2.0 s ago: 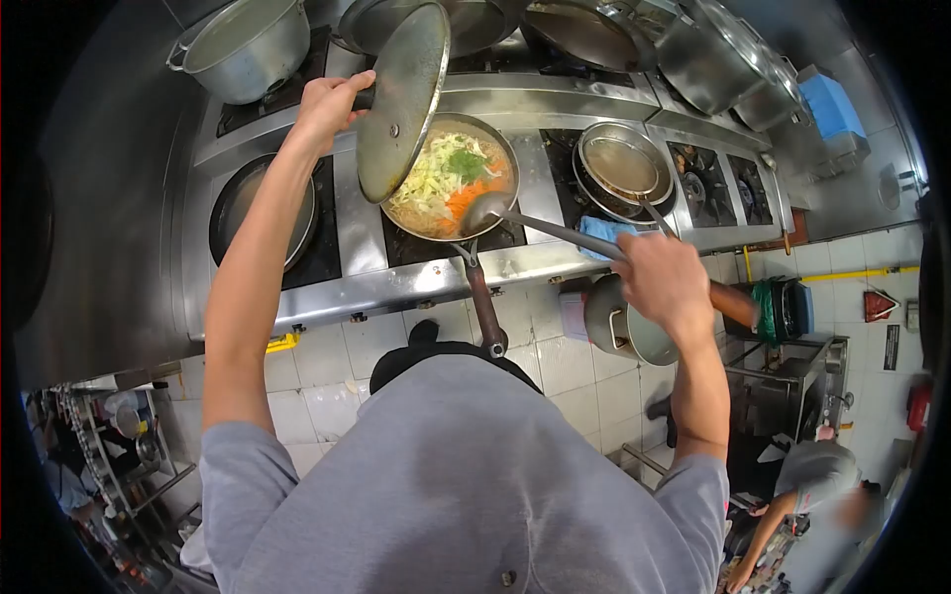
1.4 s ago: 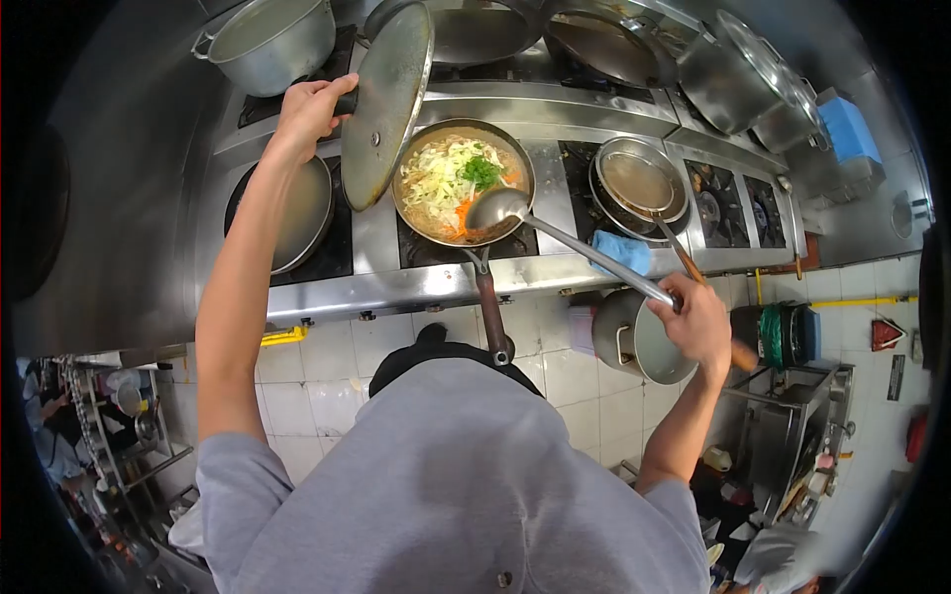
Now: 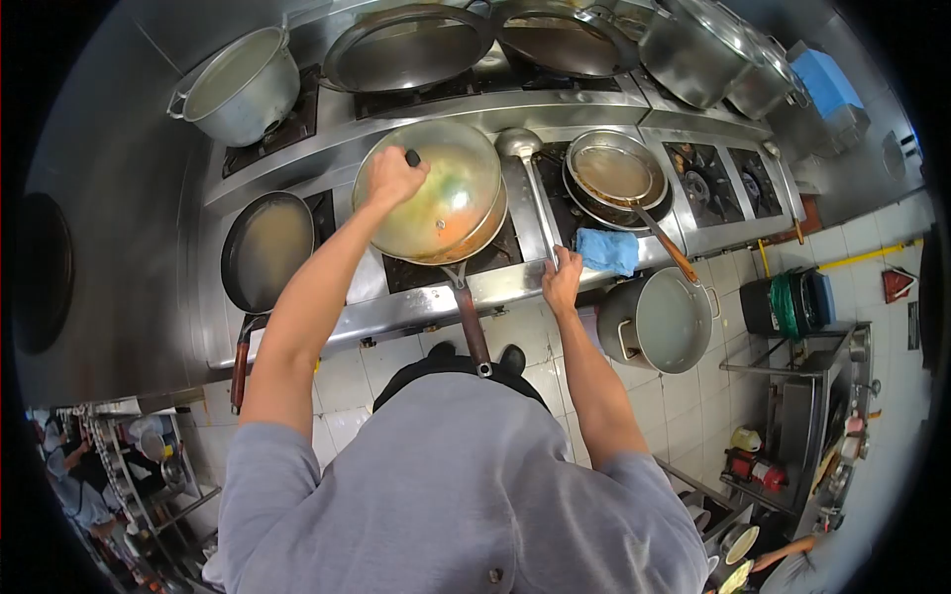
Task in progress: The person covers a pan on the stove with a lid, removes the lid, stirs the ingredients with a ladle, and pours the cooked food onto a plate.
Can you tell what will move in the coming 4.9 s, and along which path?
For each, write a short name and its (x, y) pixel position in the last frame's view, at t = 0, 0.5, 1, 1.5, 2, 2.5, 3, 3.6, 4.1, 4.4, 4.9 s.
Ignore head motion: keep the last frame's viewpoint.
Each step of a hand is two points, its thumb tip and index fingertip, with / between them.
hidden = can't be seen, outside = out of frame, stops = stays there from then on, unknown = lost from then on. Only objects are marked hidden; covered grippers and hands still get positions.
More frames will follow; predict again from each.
glass pan lid with black knob: (426, 186) (441, 198) stops
left hand: (426, 160)/(407, 163) (453, 178)/(433, 172) (446, 197)/(435, 194) (587, 464)/(579, 463) (614, 562)/(613, 560) (628, 566)/(626, 563) (664, 547)/(663, 545) (650, 589)/(648, 587) (621, 451)/(618, 443) (550, 458)/(545, 448) (653, 398)/(649, 392)
right hand: (551, 260)/(558, 244) (486, 324)/(481, 315) (493, 341)/(479, 337) (535, 526)/(527, 528) (501, 533)/(494, 532) (517, 559)/(506, 557) (543, 536)/(531, 537) (578, 555)/(574, 555) (624, 544)/(625, 543) (653, 521)/(647, 526) (671, 501)/(666, 503)

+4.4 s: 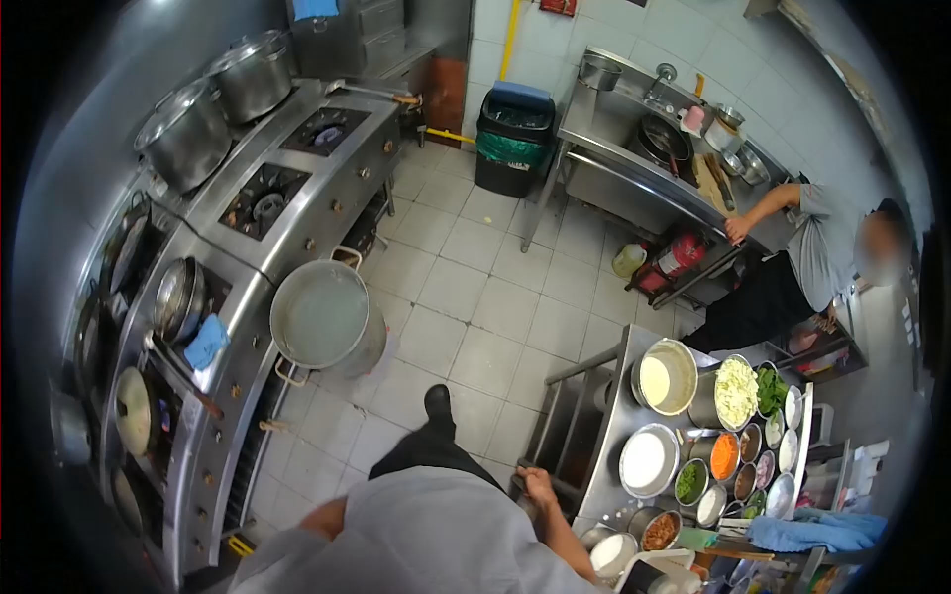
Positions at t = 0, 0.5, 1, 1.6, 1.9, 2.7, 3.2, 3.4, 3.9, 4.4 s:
left hand: (373, 498)/(369, 492) (372, 380)/(368, 379) (366, 440)/(364, 445) (394, 514)/(396, 517) (390, 550)/(392, 551) (365, 586)/(370, 586) outside (372, 581)/(376, 580) (372, 585)/(376, 588) (364, 563)/(368, 564)
right hand: (521, 467)/(520, 478) (526, 428)/(527, 433) (499, 391)/(497, 388) (475, 407)/(480, 408) (512, 448)/(515, 446) (380, 474)/(388, 472) (383, 467)/(394, 462) (396, 464)/(404, 461) (399, 451)/(405, 449) (408, 447)/(414, 447)

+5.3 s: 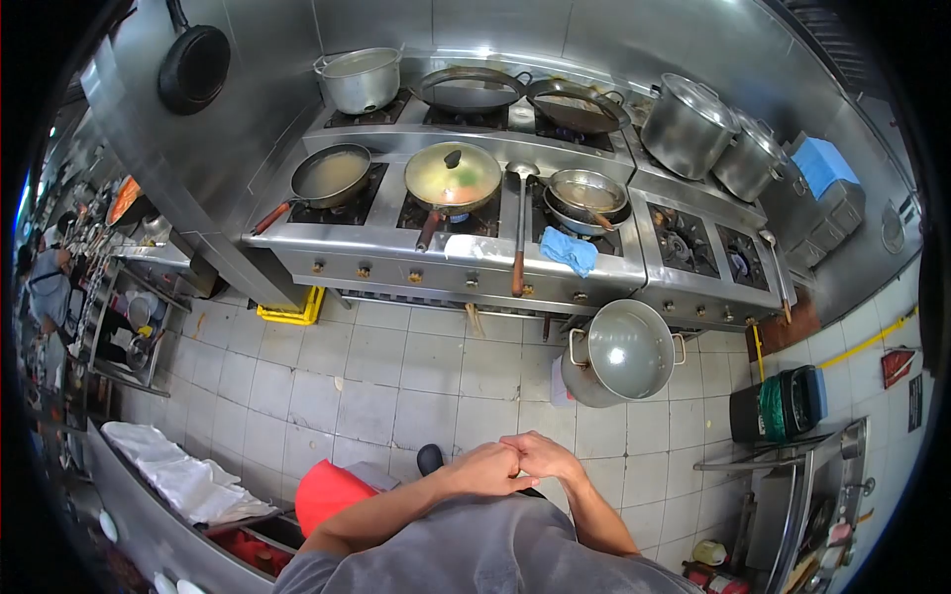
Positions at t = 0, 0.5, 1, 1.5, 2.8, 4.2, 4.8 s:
left hand: (538, 482)/(496, 478) (534, 484)/(501, 481) (521, 487)/(508, 479) (515, 479)/(506, 471) (501, 455)/(501, 448) (447, 443)/(450, 454) (460, 445)/(460, 467)
right hand: (510, 455)/(508, 451) (503, 442)/(503, 450) (505, 449)/(504, 452) (500, 444)/(502, 445) (500, 430)/(506, 450) (443, 476)/(447, 473) (435, 505)/(445, 497)

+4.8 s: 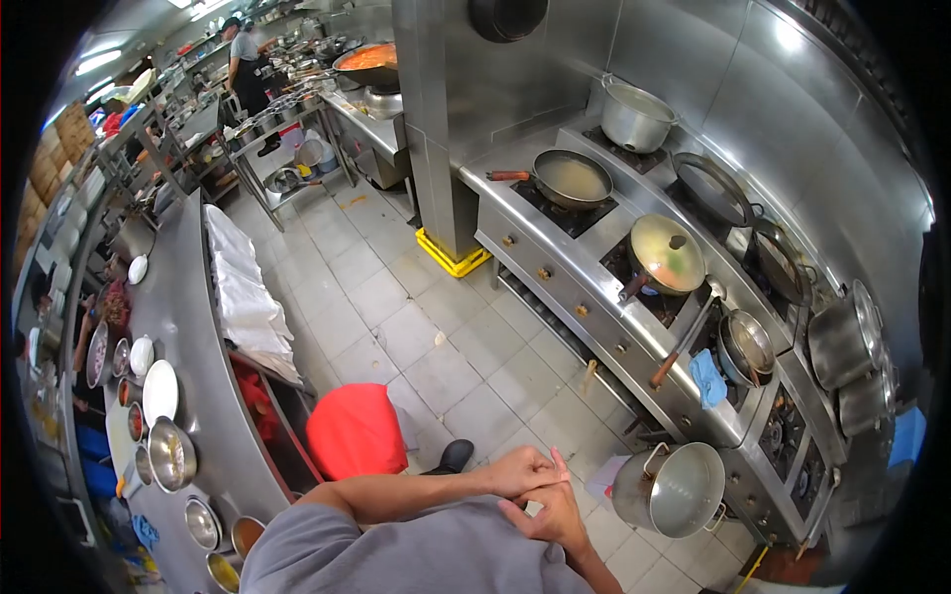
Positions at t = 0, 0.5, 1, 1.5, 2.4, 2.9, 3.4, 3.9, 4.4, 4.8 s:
left hand: (564, 470)/(542, 486) (550, 465)/(537, 481) (546, 493)/(548, 499) (564, 520)/(573, 510) (560, 511)/(577, 515) (564, 533)/(584, 515) (556, 528)/(574, 514) (546, 458)/(557, 453) (538, 522)/(553, 518) (538, 494)/(534, 523)
right hand: (506, 502)/(518, 501) (518, 498)/(522, 498) (544, 498)/(536, 502) (591, 500)/(565, 494) (606, 497)/(563, 501) (595, 509)/(547, 531) (557, 522)/(558, 547) (579, 476)/(594, 489) (558, 477)/(526, 467) (544, 493)/(516, 489)

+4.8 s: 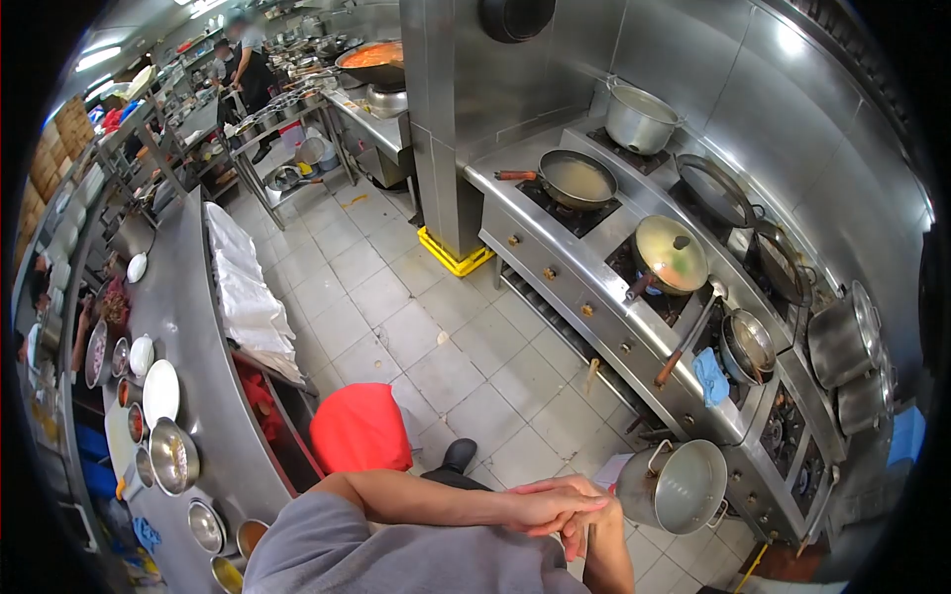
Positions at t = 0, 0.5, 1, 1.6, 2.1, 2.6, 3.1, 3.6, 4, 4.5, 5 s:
left hand: (553, 491)/(550, 520) (601, 500)/(584, 535) (592, 458)/(592, 517) (591, 486)/(588, 518) (552, 520)/(520, 512) (559, 507)/(535, 503) (550, 521)/(542, 508) (538, 473)/(531, 473) (472, 442)/(464, 436) (433, 443)/(431, 443) (399, 421)/(394, 426)
right hand: (565, 489)/(537, 486) (573, 500)/(544, 488) (553, 513)/(547, 470) (543, 523)/(549, 473) (544, 474)/(533, 479) (531, 476)/(534, 478) (547, 476)/(537, 474) (548, 468)/(545, 465) (558, 529)/(557, 530) (540, 515)/(538, 515) (519, 514)/(516, 514)

